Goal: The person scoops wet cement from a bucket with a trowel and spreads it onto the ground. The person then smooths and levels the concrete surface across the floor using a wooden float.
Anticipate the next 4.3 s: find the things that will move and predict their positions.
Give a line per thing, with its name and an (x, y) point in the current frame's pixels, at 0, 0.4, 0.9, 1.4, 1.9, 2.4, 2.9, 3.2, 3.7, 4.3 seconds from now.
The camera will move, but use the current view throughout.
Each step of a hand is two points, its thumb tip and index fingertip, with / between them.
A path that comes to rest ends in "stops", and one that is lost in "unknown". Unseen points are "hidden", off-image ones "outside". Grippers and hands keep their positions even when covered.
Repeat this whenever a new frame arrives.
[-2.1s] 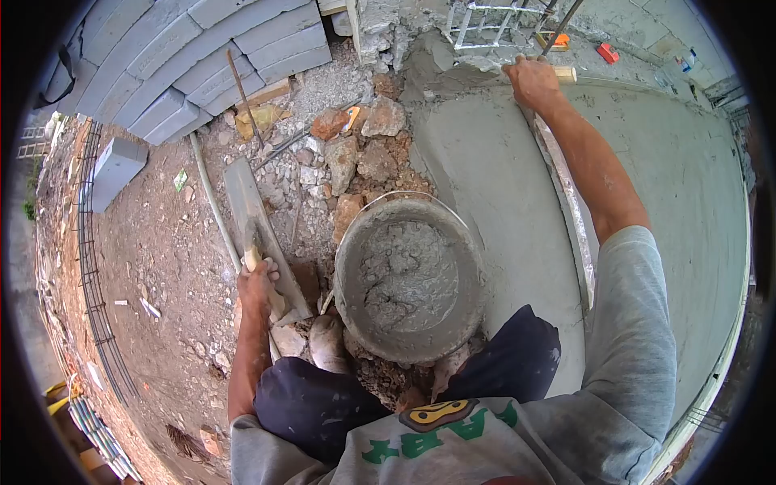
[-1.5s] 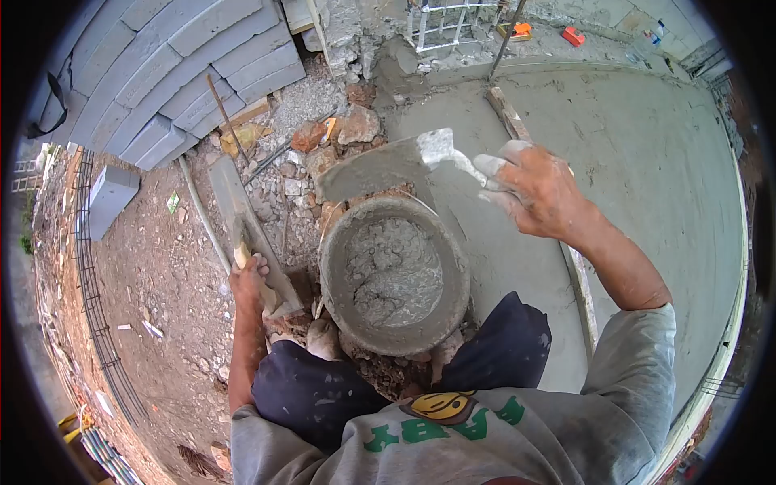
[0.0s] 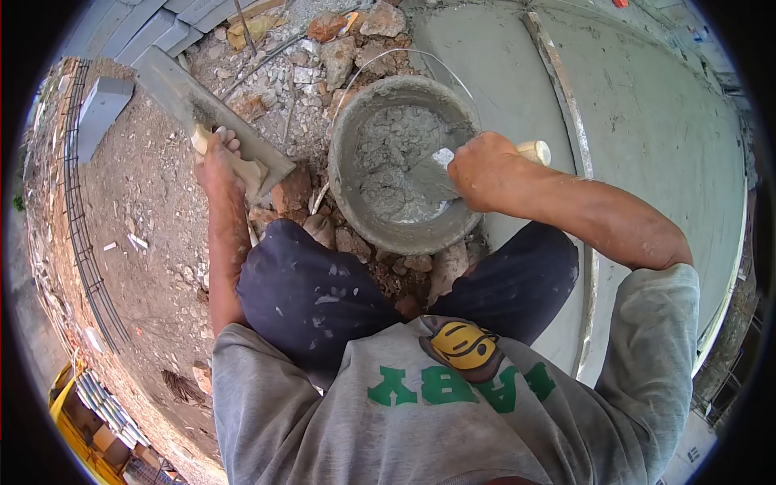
metal trowel with wooden handle: (446, 164) (442, 192) (469, 146) (641, 132) (556, 96) (446, 170) (425, 163) (539, 147) (624, 62) (601, 75)
long wooden float: (216, 127) (213, 130) (206, 138) (205, 135) (221, 135) (216, 131) (217, 131) (223, 128) (205, 148) (218, 141)
left hand: (221, 131)/(221, 130) (216, 135)/(216, 133) (211, 138)/(217, 136) (205, 135)/(211, 135) (218, 134)/(225, 135) (217, 136)/(224, 136) (216, 134)/(221, 134) (224, 130)/(229, 130) (205, 153)/(211, 152) (218, 149)/(224, 149)
right hand: (480, 189)/(479, 183) (489, 191)/(491, 182) (547, 183)/(550, 173) (637, 167)/(643, 165) (610, 183)/(619, 162) (462, 210)/(450, 199) (520, 201)/(512, 189) (594, 200)/(591, 195) (625, 81)/(629, 80) (613, 100)/(616, 98)

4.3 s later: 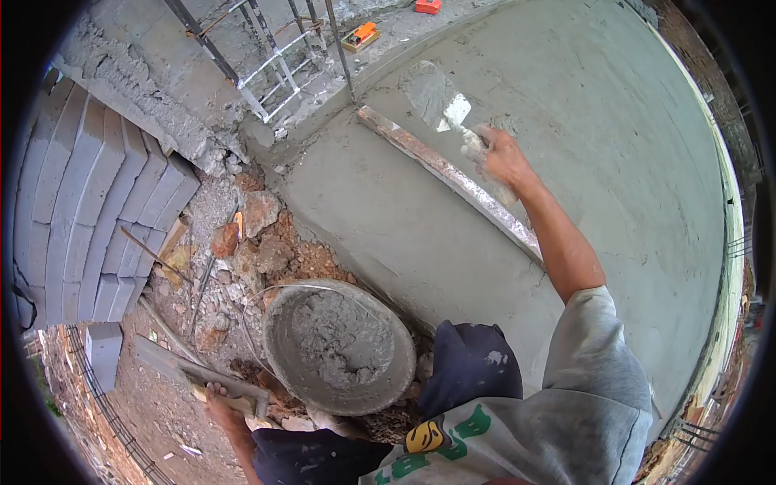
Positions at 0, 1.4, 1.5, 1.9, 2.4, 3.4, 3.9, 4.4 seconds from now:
metal trowel with wooden handle: (453, 114) (404, 300) (463, 267) (570, 219) (523, 197) (358, 340) stops
long wooden float: (204, 380) (205, 381) (205, 379) (202, 378) (200, 381) (153, 129) (552, 145) (526, 156)
left hand: (207, 386)/(212, 381) (204, 380)/(210, 380) (205, 378)/(211, 378) (201, 379)/(209, 378) (200, 380)/(207, 381) (195, 274)/(218, 203) (128, 83)/(102, 98) outside/(178, 12)
right hand: (466, 152)/(471, 140) (471, 339)/(474, 324) (523, 315)/(524, 304) (590, 265)/(593, 252) (558, 268)/(564, 247) (240, 335)/(232, 249) (560, 152)/(566, 149) (535, 165)/(545, 160)

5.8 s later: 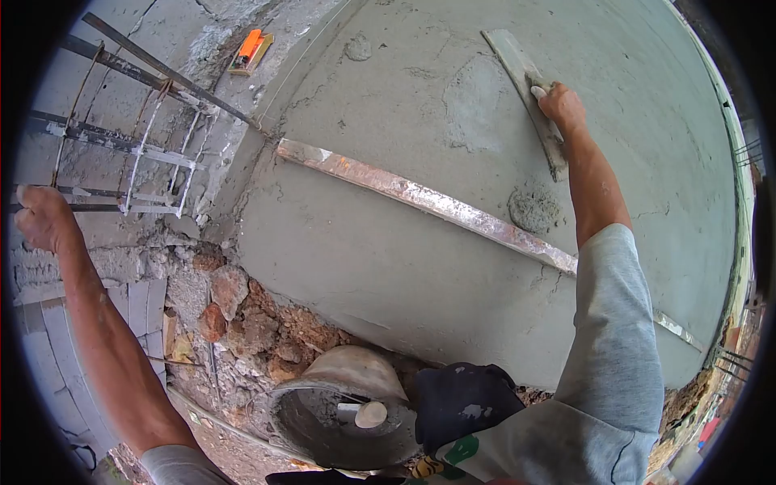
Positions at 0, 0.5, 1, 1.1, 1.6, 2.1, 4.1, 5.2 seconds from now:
long wooden float: (533, 99) (434, 76) (393, 98) (402, 84) (399, 95) (414, 70) hidden (524, 190)
left hand: (33, 181)/(29, 200) (39, 190)/(39, 202) (39, 189)/(38, 199) (37, 190)/(34, 199) (38, 175)/(35, 185) unknown
right hand: (538, 89)/(552, 90) (429, 57)/(454, 66) (397, 93)/(414, 76) (407, 75)/(419, 62) (392, 85)/(417, 76) (403, 53)/(428, 59) unknown

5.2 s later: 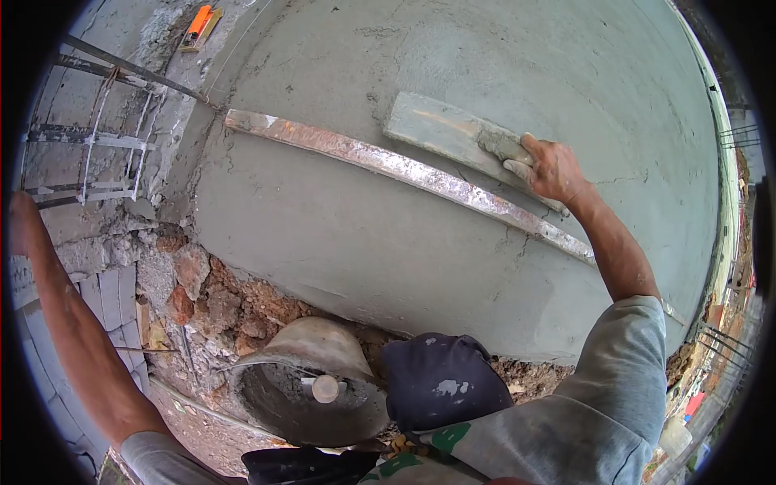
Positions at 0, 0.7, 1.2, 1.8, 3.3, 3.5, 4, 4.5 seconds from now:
long wooden float: (483, 145) (428, 63) (481, 44) (312, 98) (324, 96) (400, 112) (346, 69) (580, 115)
right hand: (516, 164)/(530, 152) (442, 62)/(458, 54) (479, 23)/(496, 40) (322, 90)/(337, 73) (339, 97)/(349, 79) (412, 112)/(424, 93) (357, 65)/(371, 55) (589, 106)/(599, 112)

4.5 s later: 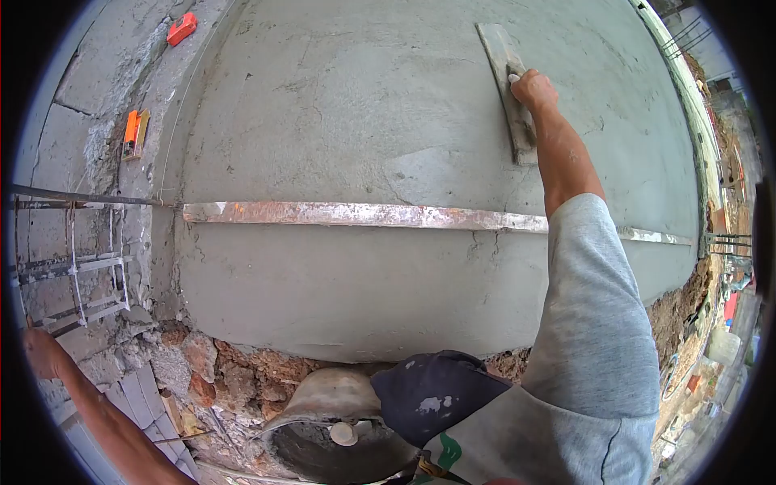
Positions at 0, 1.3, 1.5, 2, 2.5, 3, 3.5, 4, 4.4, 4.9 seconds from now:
long wooden float: (512, 92) (455, 112) (357, 104) (294, 102) (577, 125) (659, 294) hidden outside hidden hidden
right hand: (517, 79)/(530, 81) (461, 96)/(464, 105) (357, 90)/(368, 91) (299, 95)/(311, 84) (578, 113)/(587, 115) (668, 297)/(676, 290) unknown

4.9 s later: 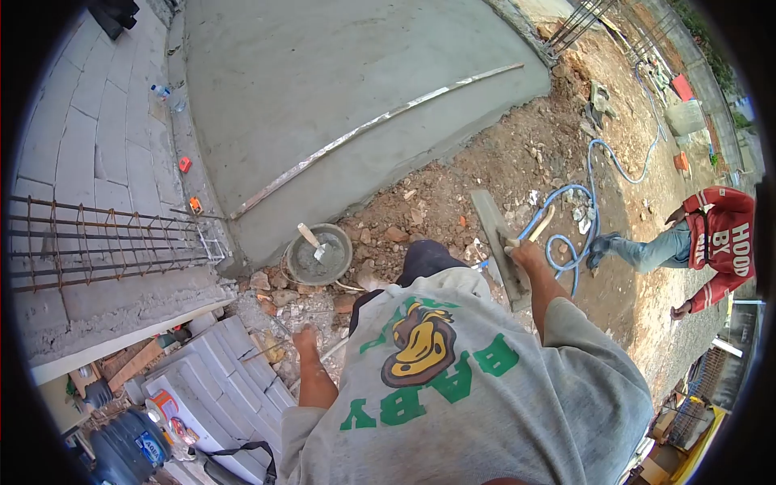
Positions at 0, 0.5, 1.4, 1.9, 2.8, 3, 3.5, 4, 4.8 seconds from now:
long wooden float: (502, 247) (521, 251) (565, 204) hidden hidden hidden hidden hidden (635, 144)
left hand: (307, 323)/(307, 322) (305, 289)/(308, 288) (382, 191)/(380, 198) (436, 123)/(428, 131) (472, 110)/(464, 116) (489, 101)/(486, 110) (516, 82)/(511, 88) (546, 60)/(538, 61) (565, 54)/(563, 58)
right hand: (506, 249)/(517, 252) (527, 259)/(532, 254) (573, 221)/(575, 222) (572, 170)/(574, 174) (620, 143)/(621, 150) (634, 144)/(635, 151) (628, 130)/(629, 136) (629, 115)/(630, 122) (638, 143)/(638, 150)

